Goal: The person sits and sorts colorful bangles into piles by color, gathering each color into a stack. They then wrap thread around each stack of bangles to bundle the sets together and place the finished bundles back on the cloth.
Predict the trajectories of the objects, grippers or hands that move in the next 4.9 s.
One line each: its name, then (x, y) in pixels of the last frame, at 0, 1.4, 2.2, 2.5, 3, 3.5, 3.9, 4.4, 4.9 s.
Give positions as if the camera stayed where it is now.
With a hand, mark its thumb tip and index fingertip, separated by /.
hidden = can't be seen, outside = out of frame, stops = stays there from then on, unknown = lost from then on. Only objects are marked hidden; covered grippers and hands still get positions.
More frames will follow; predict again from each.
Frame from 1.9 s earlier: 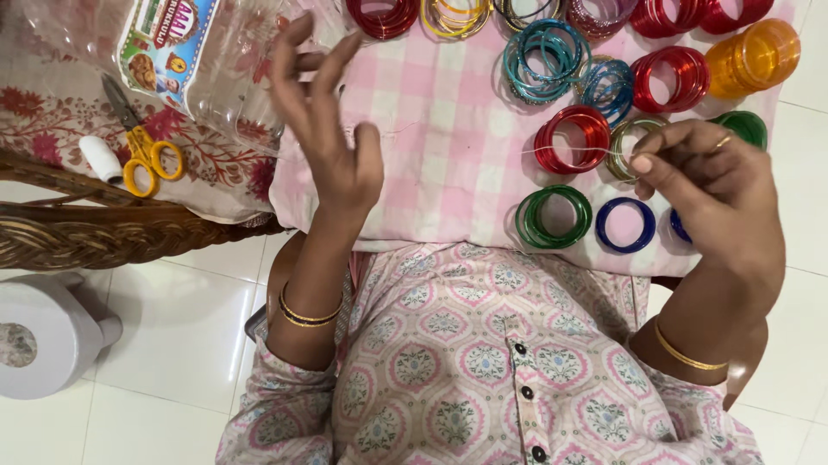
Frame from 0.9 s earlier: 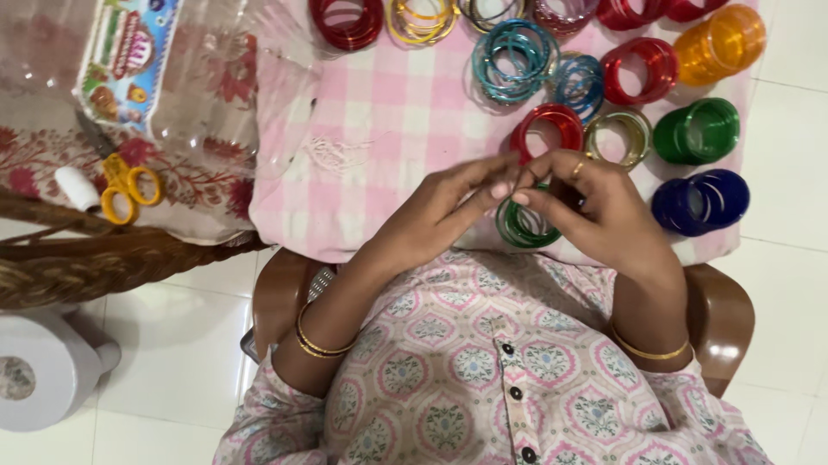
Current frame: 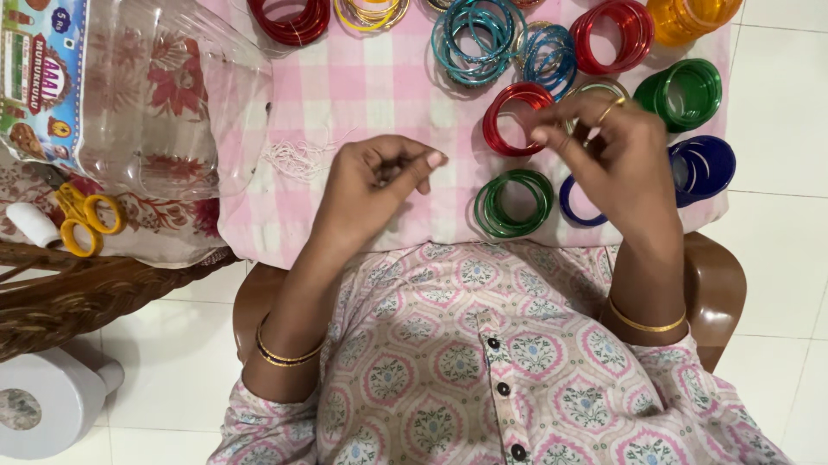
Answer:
red bangle stack: (516, 119) (467, 148) (434, 158) (435, 158) (433, 160) (435, 164) (429, 160) stops
white thread piece: (489, 147) hidden hidden hidden (467, 150) (484, 154) (497, 134) hidden hidden
left hand: (435, 162)/(435, 167) (443, 170)/(451, 167) (435, 160)/(454, 140) (435, 157)/(461, 143) (439, 161)/(460, 150) stops
right hand: (535, 134)/(542, 119) (455, 174)/(476, 88) (479, 192)/(451, 113) (484, 154)/(475, 86) (477, 156)/(478, 96) (513, 162)/(506, 111) (548, 127)/(552, 114) (642, 75)/(668, 25) (601, 80)/(620, 14)

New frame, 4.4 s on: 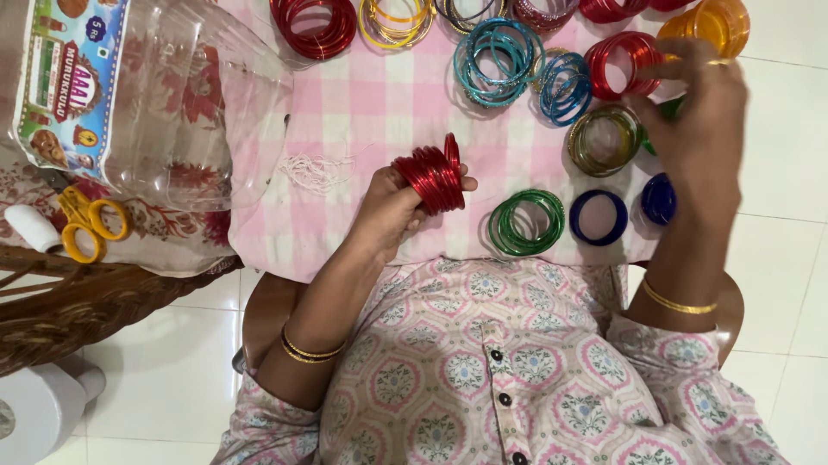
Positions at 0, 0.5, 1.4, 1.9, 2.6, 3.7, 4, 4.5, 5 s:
red bangle stack: (432, 177) (432, 178) (433, 178) (434, 180) (439, 191) (439, 185) (440, 189) (443, 191) (434, 182)
red bangle stack: (624, 65) (612, 68) (602, 71) (463, 165) (475, 177) (473, 173) (476, 181) (476, 180) (460, 174)
left hand: (441, 178)/(458, 168) (443, 177)/(460, 170) (443, 178)/(460, 173) (444, 180)/(443, 185) (452, 195)/(453, 191) (451, 184)/(458, 181) (457, 186)/(470, 175) (454, 197)/(456, 197) (441, 195)/(448, 184)
right hand: (638, 102)/(663, 58) (599, 105)/(617, 46) (602, 104)/(677, 52) (497, 181)/(498, 95) (496, 195)/(495, 76) (479, 202)/(505, 77) (482, 210)/(515, 79) (487, 209)/(508, 75) (488, 175)/(478, 84)

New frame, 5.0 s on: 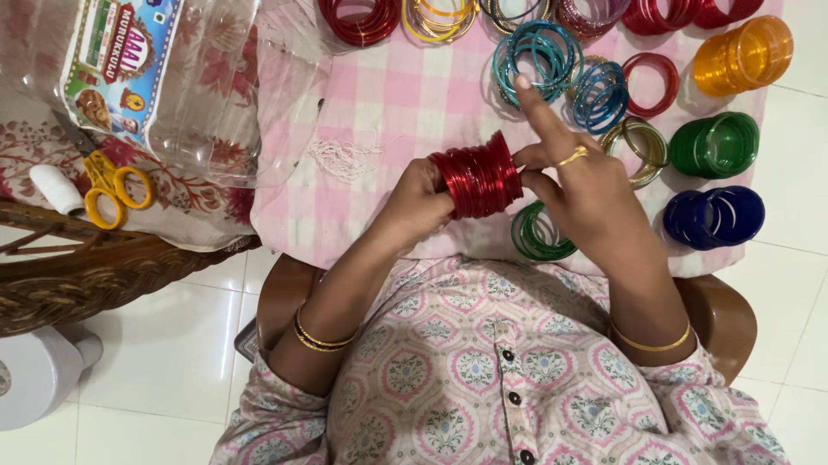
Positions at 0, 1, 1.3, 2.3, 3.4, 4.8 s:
red bangle stack: (466, 180) (447, 170) stops
red bangle stack: (495, 173) (473, 170) (474, 168) (474, 168) hidden hidden
white thread piece: hidden (509, 163) (509, 160) (518, 163) (474, 149) (474, 177)
left hand: (468, 194)/(476, 183) (422, 156)/(418, 148) (413, 163)/(403, 154) (424, 133)/(418, 139) (447, 178)/(461, 147) (461, 172)/(464, 174)
right hand: (523, 177)/(531, 85) (532, 164)/(535, 155) (535, 158)/(539, 150) (541, 164)/(544, 160) (480, 141)/(477, 142) (484, 192)/(496, 181)

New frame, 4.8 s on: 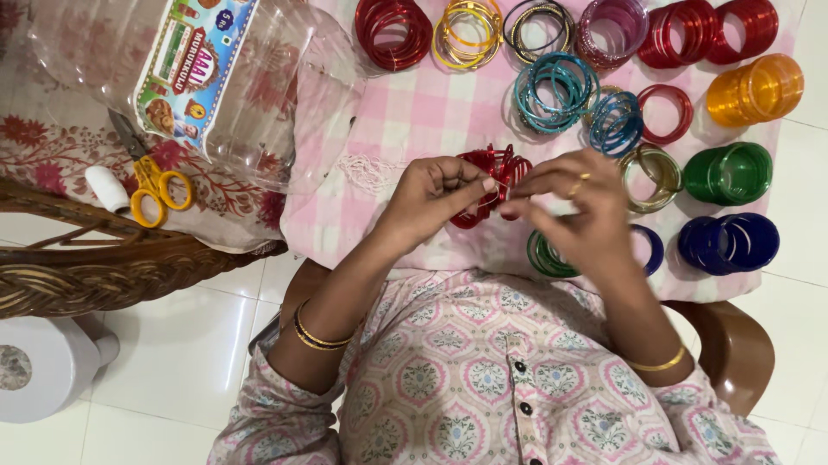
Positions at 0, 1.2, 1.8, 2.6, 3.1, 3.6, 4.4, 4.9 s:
left hand: (486, 186)/(488, 188) (477, 186)/(476, 192) (493, 204)/(496, 202) (476, 175)/(471, 168) (485, 188)/(488, 190) (484, 193)/(485, 194) (455, 185)/(449, 186) (498, 200)/(464, 150)
right hand: (510, 206)/(522, 195) (529, 221)/(538, 209) (523, 202)/(525, 187) (507, 191)/(501, 180) (508, 183)/(509, 166) (502, 199)/(509, 190) (528, 193)/(532, 181) (506, 155)/(515, 151)

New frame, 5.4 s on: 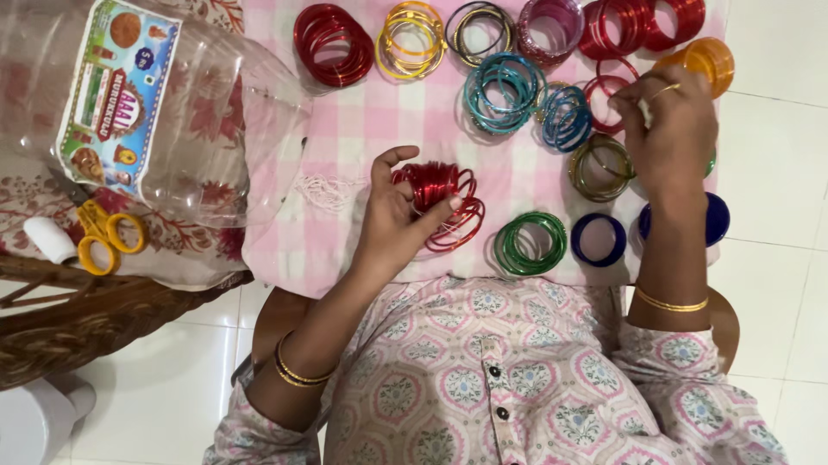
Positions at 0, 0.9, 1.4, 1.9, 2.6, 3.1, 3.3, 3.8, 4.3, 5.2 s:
red bangle stack: (440, 200) (399, 116) (396, 110) (399, 106) (391, 102) stops
single red bangle: (618, 80) (605, 94) stops
white thread piece: hidden hidden hidden hidden hidden hidden (355, 168) (420, 175) (442, 171) (519, 187)
left hand: (453, 203)/(416, 152) (411, 160)/(437, 121) (386, 167)/(433, 140) (373, 152)/(378, 149) (333, 175)/(336, 167) (336, 190)/(339, 170) (348, 196)/(346, 169) (356, 190)/(350, 189) (354, 189)/(348, 186) (487, 203)/(493, 157)
right hand: (619, 100)/(625, 99) (592, 118)/(604, 112) (583, 128)/(592, 115) (576, 129)/(582, 120) (470, 159)/(472, 147) (366, 176)/(370, 168) (367, 188)/(375, 178) (486, 160)/(496, 153) (524, 162)/(527, 154) (532, 189)/(537, 180)

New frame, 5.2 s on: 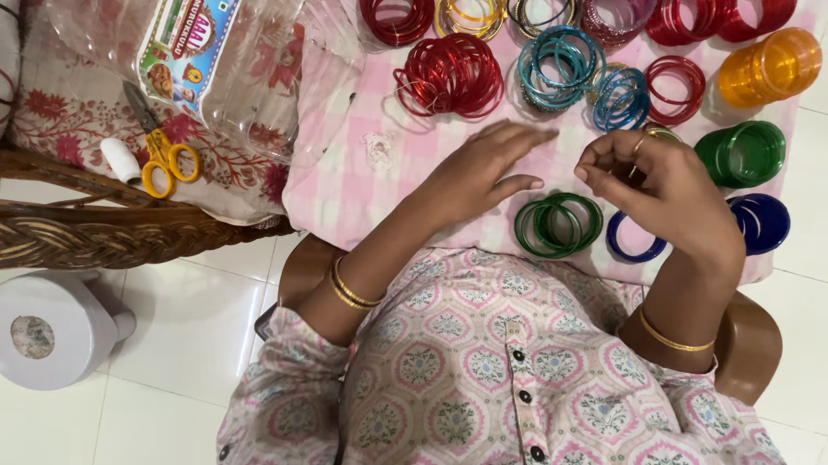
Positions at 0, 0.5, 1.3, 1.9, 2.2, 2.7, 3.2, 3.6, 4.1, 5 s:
green and gold bangle stack: (558, 223) (558, 223) (558, 223) (558, 223) (558, 223) (561, 225) (559, 228) (566, 222) (554, 179) (519, 199)
white thread piece: (573, 171) (550, 152) (601, 146) (584, 161) (559, 150) (488, 173) (483, 170) (501, 183) (517, 197) hidden
left hand: (536, 185)/(550, 137) (495, 156)/(494, 156) (382, 199)/(390, 98) (563, 169)/(568, 139) (517, 153)/(515, 156) (493, 162)/(487, 167) (485, 165)/(479, 165) (499, 180)/(494, 183) (516, 195)/(515, 200) (521, 208)/(528, 206)
right hand: (587, 173)/(593, 166) (607, 153)/(613, 147) (615, 147)/(624, 141) (600, 163)/(603, 158) (602, 152)/(609, 146) (570, 225)/(589, 172) (570, 211)/(580, 193) (570, 225)/(577, 167) (569, 183)/(578, 131) (546, 205)/(548, 135)

